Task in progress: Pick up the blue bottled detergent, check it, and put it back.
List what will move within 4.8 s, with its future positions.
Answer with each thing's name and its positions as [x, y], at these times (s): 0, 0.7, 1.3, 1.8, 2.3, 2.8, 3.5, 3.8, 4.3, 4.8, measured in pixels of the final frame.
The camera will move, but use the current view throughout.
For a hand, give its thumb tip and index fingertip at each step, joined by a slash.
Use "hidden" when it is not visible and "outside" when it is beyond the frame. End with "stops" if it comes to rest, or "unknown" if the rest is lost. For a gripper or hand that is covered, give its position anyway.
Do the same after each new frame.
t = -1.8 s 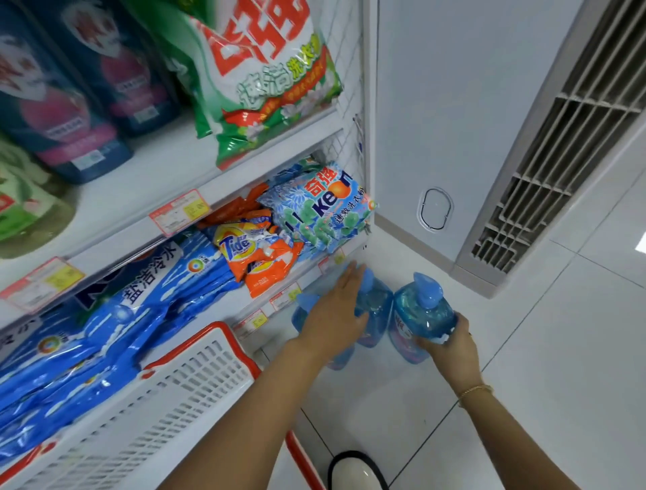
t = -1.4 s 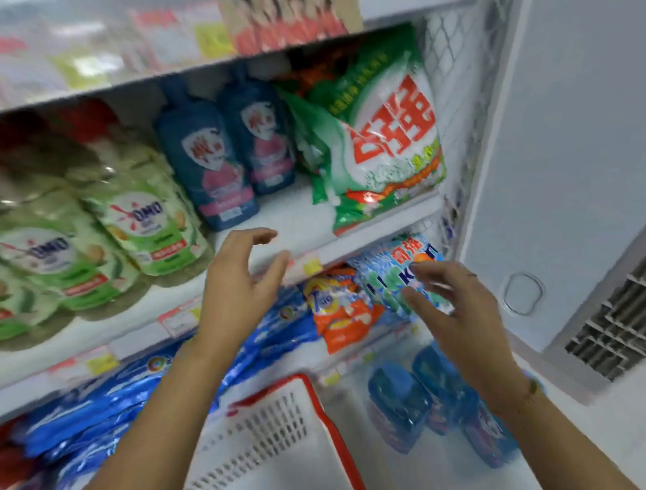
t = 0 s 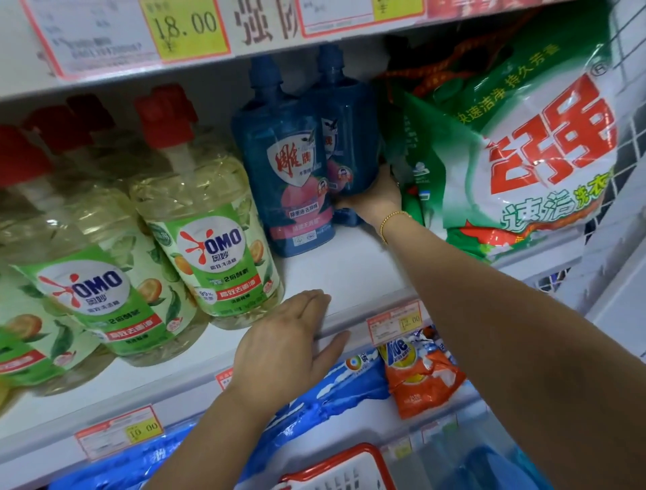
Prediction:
blue pump detergent bottle: [343, 136] [372, 174] [462, 233] outside [632, 378] [333, 281] [393, 166] [435, 218] [347, 183] [394, 270]
right hand: [325, 202]/[369, 171] [348, 235]/[400, 208] [551, 319]/[458, 279] unknown

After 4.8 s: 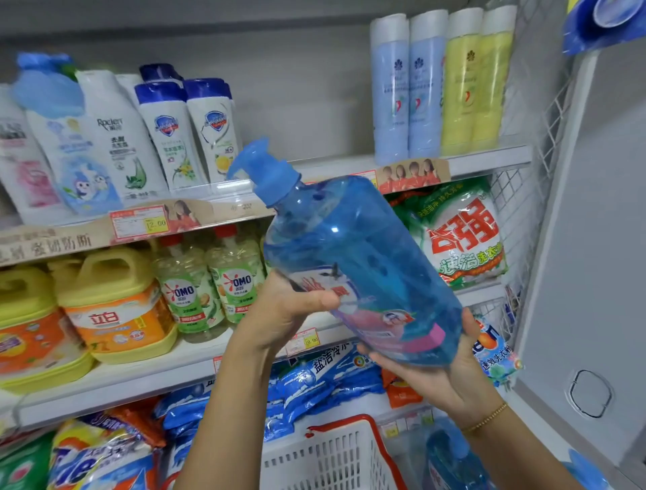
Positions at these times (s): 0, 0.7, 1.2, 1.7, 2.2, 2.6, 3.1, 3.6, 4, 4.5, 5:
blue pump detergent bottle: [361, 268] [343, 256] [334, 235] [339, 244] [391, 286] [407, 248] [378, 243] [374, 237] [367, 224] [358, 224] [360, 221]
left hand: [349, 298]/[347, 249] [336, 244]/[299, 209] [340, 232]/[332, 216] [351, 256]/[347, 240] [411, 311]/[377, 273] [410, 280]/[387, 236] [390, 253]/[369, 235] [367, 277]/[390, 246] [359, 259]/[383, 236] [376, 271]/[375, 247] [445, 439]/[439, 404]
right hand: [437, 296]/[381, 298] [391, 318]/[366, 288] [433, 281]/[357, 276] [402, 291]/[368, 290] [409, 357]/[404, 313] [393, 290]/[402, 267] [387, 256]/[400, 230] [429, 288]/[433, 278] [429, 289]/[425, 279] [435, 300]/[428, 286] [504, 449]/[511, 459]

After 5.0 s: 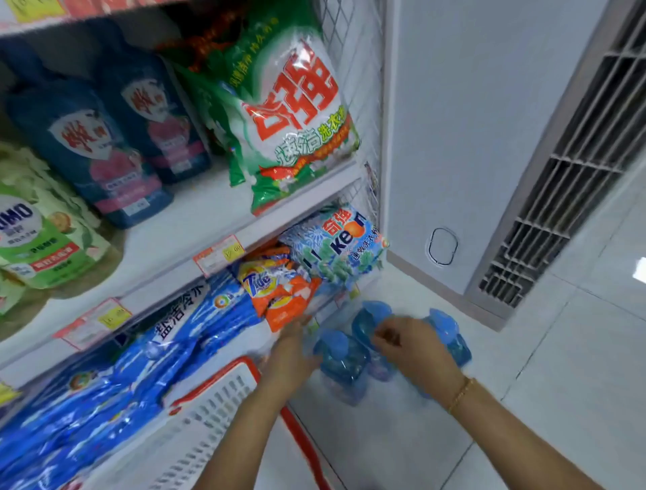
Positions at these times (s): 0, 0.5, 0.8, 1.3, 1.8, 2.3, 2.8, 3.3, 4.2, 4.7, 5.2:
blue pump detergent bottle: [343, 366] [346, 368] [346, 375] [317, 272] [209, 279] [171, 134] [175, 136] [168, 125] [150, 122] stops
left hand: [323, 352]/[313, 317] [344, 354]/[349, 336] [349, 361]/[350, 343] [367, 168]/[349, 60] [174, 277]/[203, 259] [170, 129]/[169, 127] [198, 168]/[156, 147] [207, 175]/[161, 180] [117, 289]/[132, 271] stops
right hand: [377, 339]/[383, 346] [350, 408]/[369, 362] [335, 409]/[358, 357] [303, 296]/[341, 226] [169, 205]/[200, 212] [183, 187]/[200, 169] [197, 209]/[220, 155] [242, 191]/[232, 184] [88, 133]/[95, 76] [76, 115]/[96, 87] [78, 118]/[78, 60]

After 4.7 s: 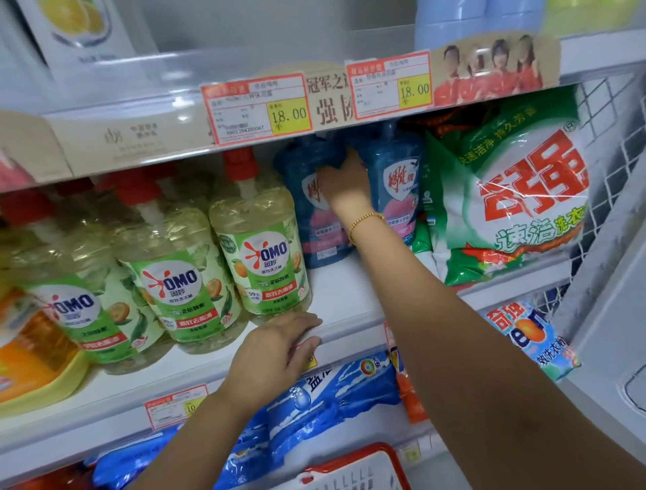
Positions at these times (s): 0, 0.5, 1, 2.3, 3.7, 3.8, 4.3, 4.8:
blue pump detergent bottle: [313, 200] [317, 201] [322, 204] [370, 267] [224, 263] [234, 251] [315, 240] [83, 196]
left hand: [316, 337]/[321, 322] [317, 337]/[321, 321] [318, 341]/[320, 323] [319, 342]/[312, 340] unknown
right hand: [326, 173]/[341, 152] [328, 175]/[342, 130] [305, 191]/[327, 145] [386, 246]/[377, 241] outside/[495, 273] outside/[480, 249] unknown

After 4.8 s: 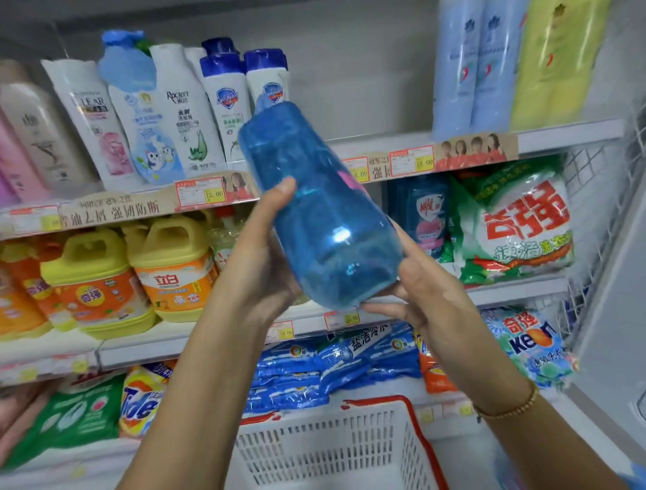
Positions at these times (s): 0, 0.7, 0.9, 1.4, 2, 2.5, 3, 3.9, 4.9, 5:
blue pump detergent bottle: [318, 205] [323, 194] [343, 203] [347, 218] [392, 263] [438, 277] [409, 252] [404, 248] [363, 231] [358, 227]
left hand: [304, 188]/[331, 189] [302, 190]/[317, 187] [318, 221]/[318, 209] [375, 243]/[362, 213] [427, 318]/[357, 235] [457, 318]/[419, 241] [431, 270]/[394, 219] [439, 258]/[430, 199] [411, 254]/[356, 253] [407, 250]/[354, 252]
right hand: [400, 260]/[379, 212] [348, 247]/[410, 192] [399, 233]/[407, 221] [434, 250]/[375, 266] [409, 280]/[384, 282] [438, 296]/[430, 293] [432, 288]/[437, 296] [441, 281]/[440, 289] [436, 290]/[438, 285] [436, 289]/[438, 285]

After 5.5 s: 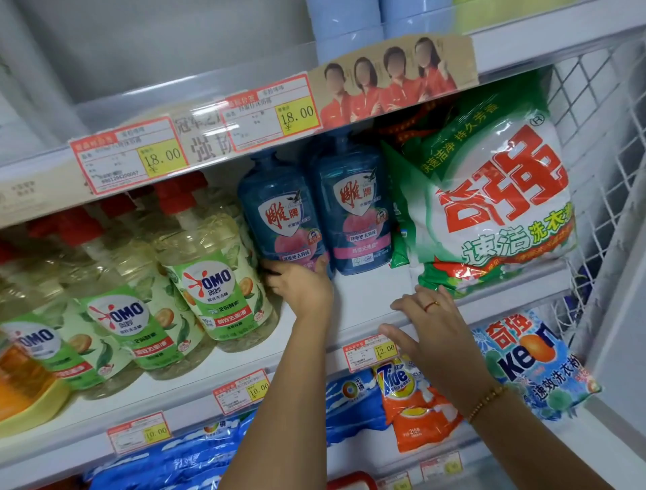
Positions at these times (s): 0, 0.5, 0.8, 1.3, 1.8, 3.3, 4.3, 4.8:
left hand: [323, 255]/[261, 263] [431, 383]/[421, 423] outside outside outside unknown
right hand: [381, 321]/[389, 312] [511, 352]/[520, 373] outside outside outside unknown

